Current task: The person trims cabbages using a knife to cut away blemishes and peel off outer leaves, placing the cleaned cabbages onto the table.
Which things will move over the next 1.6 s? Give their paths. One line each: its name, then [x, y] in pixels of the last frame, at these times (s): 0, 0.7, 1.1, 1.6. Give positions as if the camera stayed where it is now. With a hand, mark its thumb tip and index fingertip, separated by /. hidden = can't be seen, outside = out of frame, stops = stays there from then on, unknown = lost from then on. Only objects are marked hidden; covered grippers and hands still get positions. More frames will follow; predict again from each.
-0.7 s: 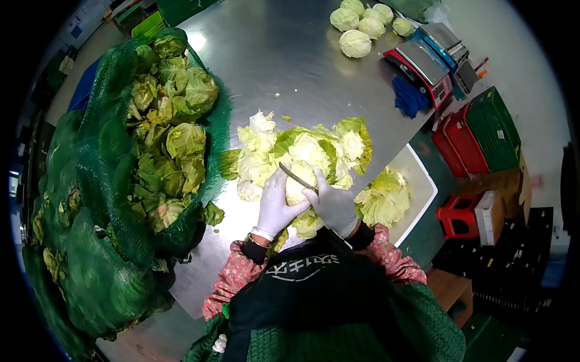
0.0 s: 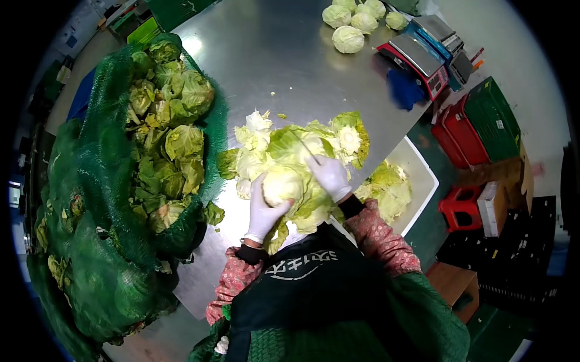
pale green cabbage head: [282, 186] [253, 188] [247, 196] [262, 210]
curved metal knife: [309, 152] [254, 217] [274, 187] [300, 149]
peeled outer cabbage leaf: hidden [255, 181] [250, 187] [274, 163]
left hand: [290, 199]/[267, 173] [231, 202]/[246, 186] [217, 209]/[241, 185] [227, 212]/[264, 192]
right hand: [302, 159]/[309, 162] [267, 207]/[258, 191] [275, 201]/[273, 168] [297, 162]/[293, 153]

